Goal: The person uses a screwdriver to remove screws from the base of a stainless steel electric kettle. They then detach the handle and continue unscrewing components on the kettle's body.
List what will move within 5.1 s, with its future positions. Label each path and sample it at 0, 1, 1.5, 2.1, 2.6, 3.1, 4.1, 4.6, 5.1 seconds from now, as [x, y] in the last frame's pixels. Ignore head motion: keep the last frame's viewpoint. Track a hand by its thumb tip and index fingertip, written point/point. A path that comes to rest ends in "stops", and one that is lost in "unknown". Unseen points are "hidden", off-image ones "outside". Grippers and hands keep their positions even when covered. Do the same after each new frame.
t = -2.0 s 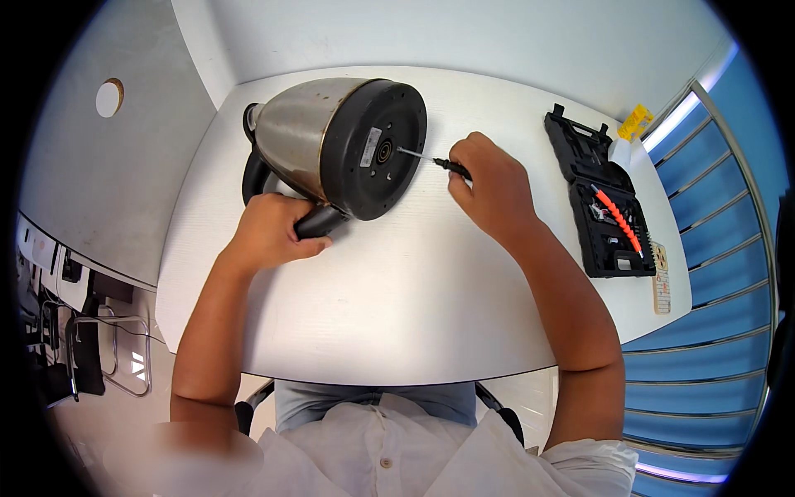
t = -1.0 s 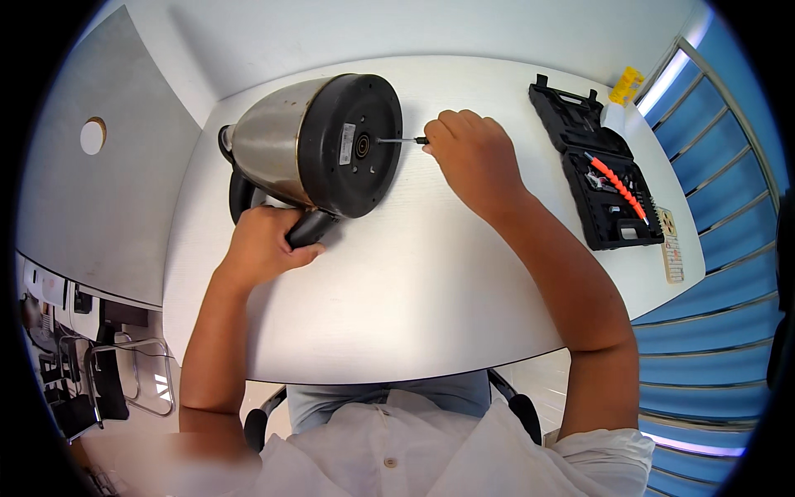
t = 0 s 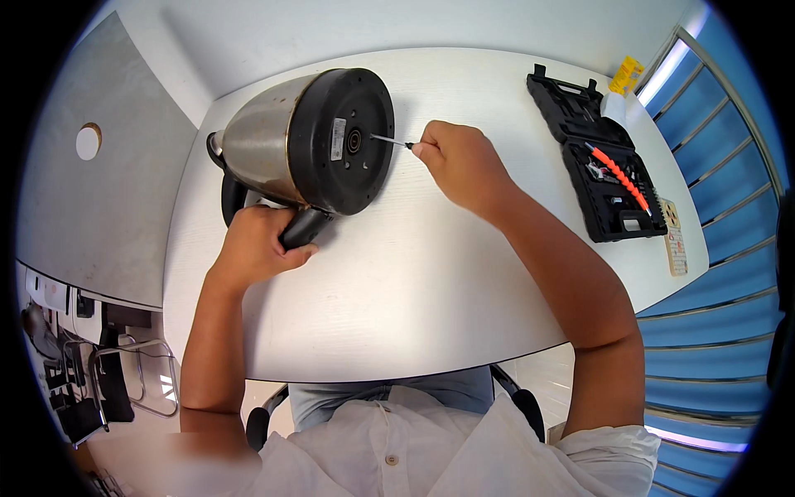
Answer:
black-handled screwdriver: [414, 147] [417, 142] [421, 152] [414, 125] [411, 129] [411, 118] stops
left hand: [301, 253]/[283, 237] [306, 256]/[286, 241] [307, 256]/[289, 241] [303, 253]/[282, 242] [303, 254]/[281, 243] [308, 258]/[288, 244] [321, 254]/[303, 238] stops
right hand: [417, 152]/[432, 159] [420, 148]/[436, 154] [424, 150]/[430, 169] [425, 136]/[437, 133] [422, 140]/[429, 138] [441, 128]/[439, 134] [408, 132]/[434, 140] [418, 130]/[435, 136] [420, 128]/[434, 124]

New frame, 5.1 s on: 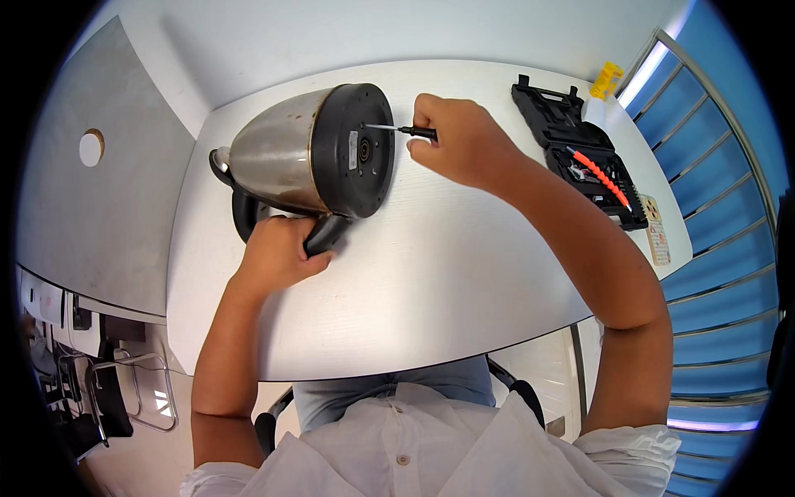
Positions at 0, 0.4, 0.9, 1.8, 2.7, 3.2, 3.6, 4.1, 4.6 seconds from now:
stainless steel electric kettle: [309, 150] [310, 150] [309, 151] [307, 151] [306, 156] [288, 164] [294, 164] [297, 164] [291, 166]
black-handled screwdriver: [411, 130] [408, 130] [401, 126] [406, 123] [405, 122] [379, 141] [385, 141] [384, 140] [437, 125]
black kettle handle cover with lid: [241, 219] [241, 219] [242, 220] [242, 219] [238, 220] [247, 254] [250, 245] [249, 245] [252, 253]
left hand: [323, 259]/[308, 244] [324, 259]/[307, 247] [324, 258]/[315, 234] [326, 257]/[308, 241] [324, 256]/[300, 246] [313, 97]/[318, 83] [330, 102]/[340, 96] [328, 104]/[337, 96] [260, 120]/[255, 88]
right hand: [419, 140]/[432, 135] [428, 137]/[430, 139] [401, 128]/[426, 134] [414, 128]/[425, 128] [411, 128]/[426, 126] [401, 148]/[402, 155] [400, 146]/[409, 153] [385, 146]/[405, 154] [433, 134]/[433, 134]

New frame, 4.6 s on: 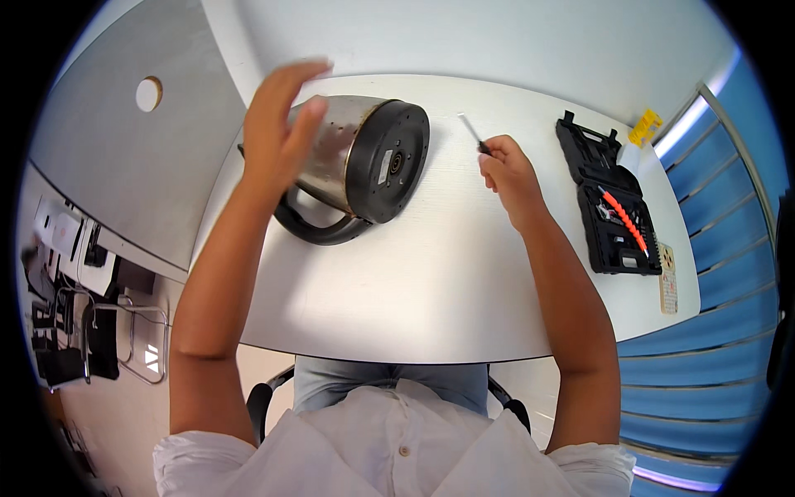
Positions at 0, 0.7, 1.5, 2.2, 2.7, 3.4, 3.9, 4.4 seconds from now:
stainless steel electric kettle: [348, 157] [346, 130] [352, 113] [347, 110] [346, 107] [340, 131] [341, 132] [347, 97]
black-handled screwdriver: [482, 145] [481, 149] [389, 200] [411, 187] [484, 134] [434, 148] [408, 172] [507, 152]
black kettle handle cover with lid: [296, 229] [310, 193] [328, 119] [314, 129] [320, 135] [313, 162] [302, 172] [328, 92]
left hand: [328, 109]/[326, 79] [326, 213]/[313, 189] [334, 141]/[319, 90] [356, 150]/[358, 116] [387, 129]/[380, 100] [332, 178]/[306, 135] [272, 166]/[299, 171] [375, 125]/[374, 103]
right hand: [477, 153]/[477, 153] [477, 160]/[474, 155] [388, 205]/[384, 199] [395, 190]/[394, 183] [459, 123]/[463, 120] [399, 158]/[399, 154] [392, 173]/[383, 155] [473, 141]/[476, 138]

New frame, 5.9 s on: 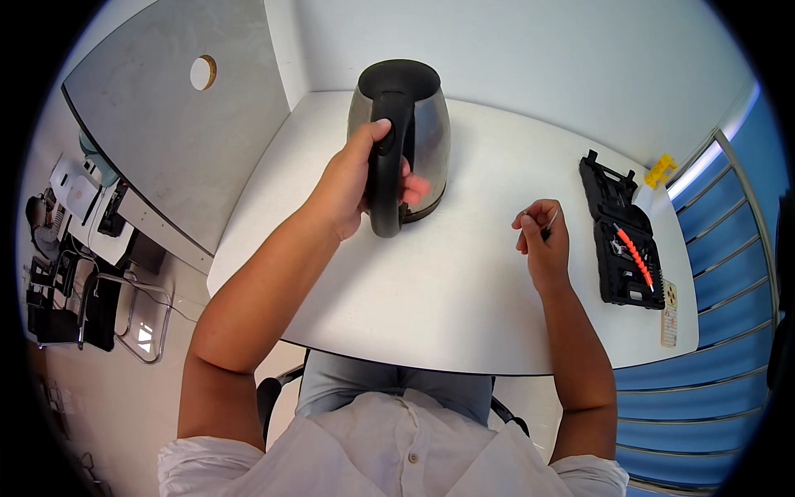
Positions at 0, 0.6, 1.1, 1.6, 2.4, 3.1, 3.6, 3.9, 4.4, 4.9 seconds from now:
stainless steel electric kettle: [400, 139] [400, 139] [399, 139] [399, 140] [399, 140] [398, 139] [376, 140] [358, 151] [362, 149] [368, 134]
black-handled screwdriver: [548, 227] [548, 228] [547, 227] [547, 228] [546, 228] [541, 229] [499, 242] [492, 233] [529, 217] [450, 146]
black kettle handle cover with lid: [388, 149] [387, 149] [384, 149] [383, 150] [383, 151] [383, 148] [350, 94] [329, 90] [354, 78] [382, 63]
left hand: [382, 124]/[403, 167] [387, 133]/[408, 170] [367, 110]/[408, 171] [385, 129]/[409, 165] [387, 116]/[408, 163] [388, 204]/[408, 192] [316, 67]/[356, 70] [293, 78]/[334, 73] [331, 65]/[374, 66] [359, 59]/[419, 63]

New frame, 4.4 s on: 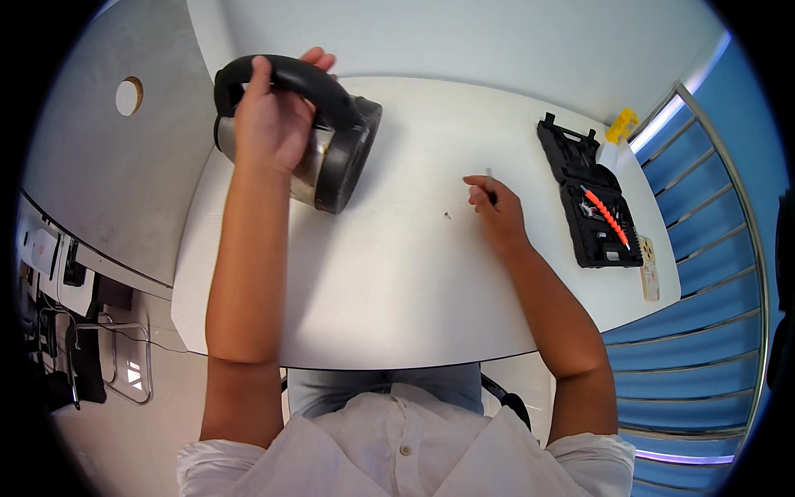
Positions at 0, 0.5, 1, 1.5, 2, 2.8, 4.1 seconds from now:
stainless steel electric kettle: [301, 147] [302, 130] [318, 125] [348, 134] [342, 146] [347, 147] [351, 147]
black-handled screwdriver: [491, 191] [396, 128] [451, 120] [521, 162] [483, 158] [493, 128] [567, 174]
black kettle handle cover with lid: [283, 71] [306, 48] [338, 17] [423, 38] [403, 109] [463, 96] [552, 173]
left hand: [256, 61]/[304, 54] [282, 49]/[351, 42] [325, 57]/[417, 64] [439, 140]/[442, 131] [422, 191]/[411, 156] [436, 203]/[424, 163] [370, 186]/[285, 129]
right hand: [471, 189]/[465, 184] [369, 139]/[384, 98] [416, 128]/[425, 79] [498, 174]/[498, 106] [461, 175]/[460, 96] [469, 121]/[462, 71] [552, 177]/[550, 162]

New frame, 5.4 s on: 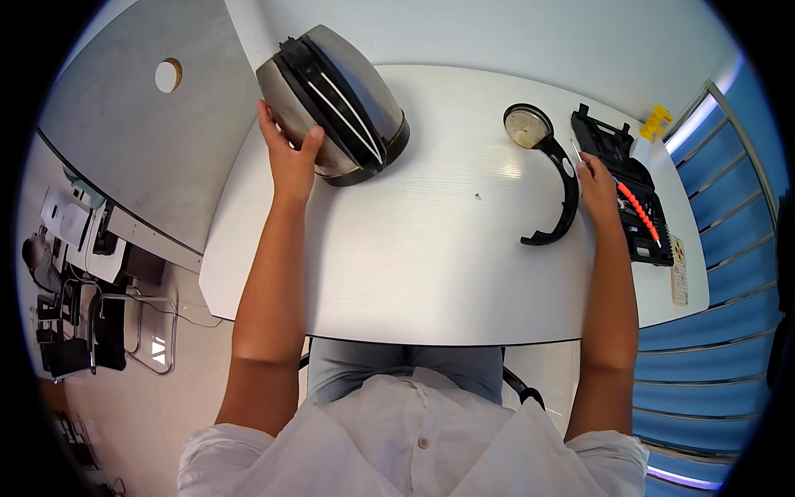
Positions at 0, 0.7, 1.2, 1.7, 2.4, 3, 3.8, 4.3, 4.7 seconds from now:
stainless steel electric kettle: [333, 107] [314, 103] [289, 109] [301, 114] [322, 116] [325, 118] [352, 120] [351, 133] [358, 145]
black-handled screwdriver: [583, 162] [581, 153] [357, 80] [337, 78] [351, 78] [349, 86] [398, 52] [397, 99] [420, 93]
left hand: [323, 124]/[262, 103] [277, 110]/[257, 113] [259, 117]/[251, 127] [271, 113]/[268, 123] [284, 113]/[284, 123] [290, 109]/[285, 121] [337, 121]/[297, 106] [332, 113]/[302, 23] [367, 99]/[353, 63]
right hand: [579, 163]/[581, 153] [569, 153]/[567, 144] [347, 92]/[339, 84] [319, 96]/[315, 83] [327, 96]/[335, 87] [328, 106]/[341, 85] [375, 74]/[395, 57] [404, 121]/[394, 69] [418, 110]/[435, 88]

